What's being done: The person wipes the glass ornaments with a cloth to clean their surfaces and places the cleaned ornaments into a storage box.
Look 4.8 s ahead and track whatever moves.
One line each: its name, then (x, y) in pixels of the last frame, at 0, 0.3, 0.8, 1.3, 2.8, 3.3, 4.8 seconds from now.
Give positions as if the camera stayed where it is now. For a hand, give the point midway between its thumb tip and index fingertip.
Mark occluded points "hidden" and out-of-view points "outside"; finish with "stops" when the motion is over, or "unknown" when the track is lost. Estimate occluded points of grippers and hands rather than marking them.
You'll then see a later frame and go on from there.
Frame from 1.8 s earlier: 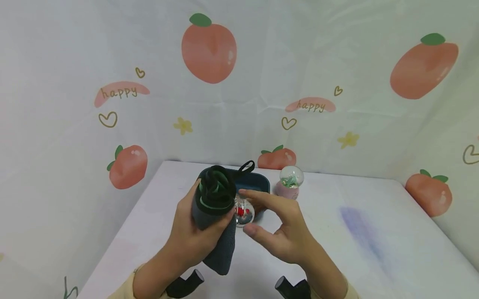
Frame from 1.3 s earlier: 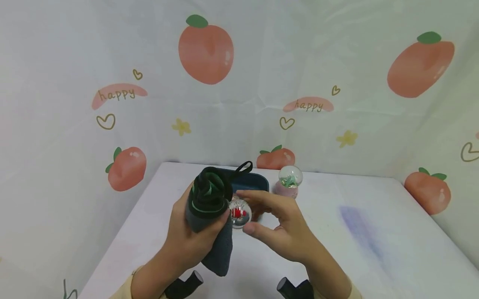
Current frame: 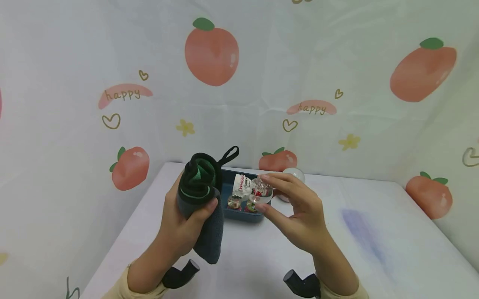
dark gray and green cloth: (201, 202) (195, 198) (190, 197) (191, 196) (197, 193) (199, 193) (196, 189)
small snow globe with white base: (252, 188) (230, 186) (214, 191) (216, 195) (218, 201) stops
large snow globe with pink base: (292, 182) (292, 182) (292, 182) (292, 182) (292, 182) (290, 185) (282, 169)
left hand: (210, 190) (203, 185) (199, 181) (200, 180) (205, 179) (207, 179) (199, 180)
right hand: (257, 195) (238, 188) (212, 190) (210, 198) (293, 170) (290, 186) (282, 180)

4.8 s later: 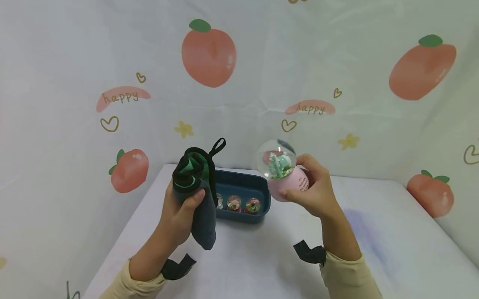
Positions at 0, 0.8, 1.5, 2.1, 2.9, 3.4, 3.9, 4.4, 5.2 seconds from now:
dark gray and green cloth: (196, 191) (201, 198) (202, 201) (196, 201) (202, 205) stops
large snow globe with pink base: (282, 170) (246, 197) (247, 199) (240, 203) (249, 210) (248, 203) (249, 208) (249, 204) (248, 204)
left hand: (199, 182) (214, 186) (221, 189) (215, 191) (225, 200) (223, 196) (228, 201) (228, 203) (226, 199)
right hand: (282, 181) (242, 205) (244, 202) (247, 194) (253, 194) (253, 202) (255, 214) (255, 208) (253, 212)

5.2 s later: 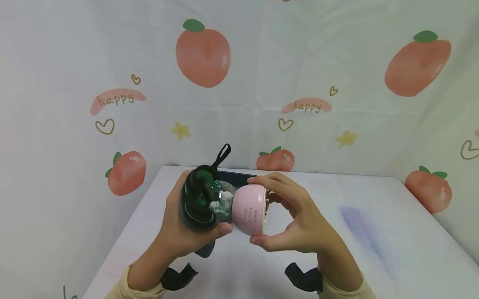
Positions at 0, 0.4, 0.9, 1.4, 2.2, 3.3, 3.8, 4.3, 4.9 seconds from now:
dark gray and green cloth: (198, 206) (190, 201) (191, 203) (186, 201) (193, 203) (194, 203) (190, 199) (190, 200) (197, 199)
large snow globe with pink base: (237, 206) (231, 200) (232, 204) (228, 197) (232, 199) (233, 206) (228, 201) (228, 205) (235, 207)
left hand: (221, 200) (211, 193) (211, 196) (205, 190) (216, 197) (215, 196) (209, 192) (210, 193) (215, 190)
right hand: (248, 212) (245, 205) (241, 212) (240, 196) (244, 197) (243, 205) (239, 208) (238, 211) (230, 212)

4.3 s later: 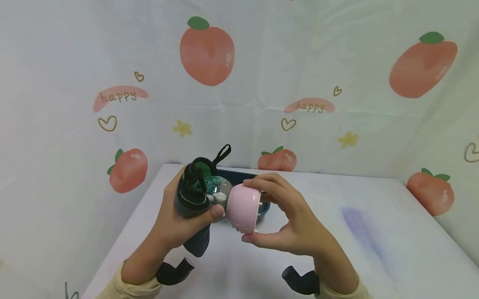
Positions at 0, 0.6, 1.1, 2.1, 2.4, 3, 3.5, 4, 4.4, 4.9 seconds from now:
dark gray and green cloth: (194, 199) (201, 198) (196, 199) (212, 203) (216, 192) (225, 183) (224, 182) (228, 183) (225, 180) (236, 183)
large snow globe with pink base: (231, 204) (238, 206) (241, 204) (253, 183) (256, 181) (266, 176) (263, 181) (266, 184) (261, 181) (270, 181)
left hand: (213, 192) (218, 190) (213, 184) (228, 192) (235, 183) (252, 175) (248, 179) (249, 178) (246, 174) (255, 177)
right hand: (242, 210) (234, 212) (242, 199) (263, 171) (261, 169) (273, 169) (270, 171) (270, 170) (266, 178) (270, 170)

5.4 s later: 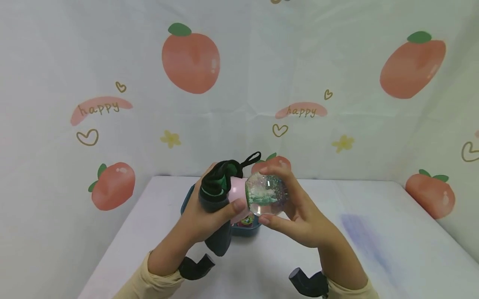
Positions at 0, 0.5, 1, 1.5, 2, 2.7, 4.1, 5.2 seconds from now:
dark gray and green cloth: (216, 199) (223, 202) (214, 198) (218, 202) (213, 205) (219, 205) (223, 209) (222, 209)
left hand: (239, 187) (244, 190) (236, 186) (242, 187) (234, 189) (239, 194) (249, 195) (245, 193)
right hand: (259, 196) (260, 183) (254, 196) (258, 186) (256, 198) (258, 186) (262, 193) (258, 206)

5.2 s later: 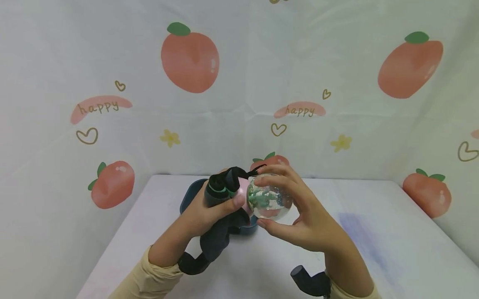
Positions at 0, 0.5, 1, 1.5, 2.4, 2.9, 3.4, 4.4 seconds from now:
dark gray and green cloth: (221, 208) (215, 195) (212, 189) (214, 193) (219, 202) (220, 202) (218, 203) (214, 199)
large snow globe with pink base: (260, 197) (273, 181) (278, 206) (269, 201) (261, 196) (258, 193) (258, 200) (254, 198)
left hand: (243, 192) (228, 178) (219, 168) unknown
right hand: (256, 204) (277, 187) (280, 204) (270, 197) (266, 178) (263, 185) (262, 191) (259, 196)

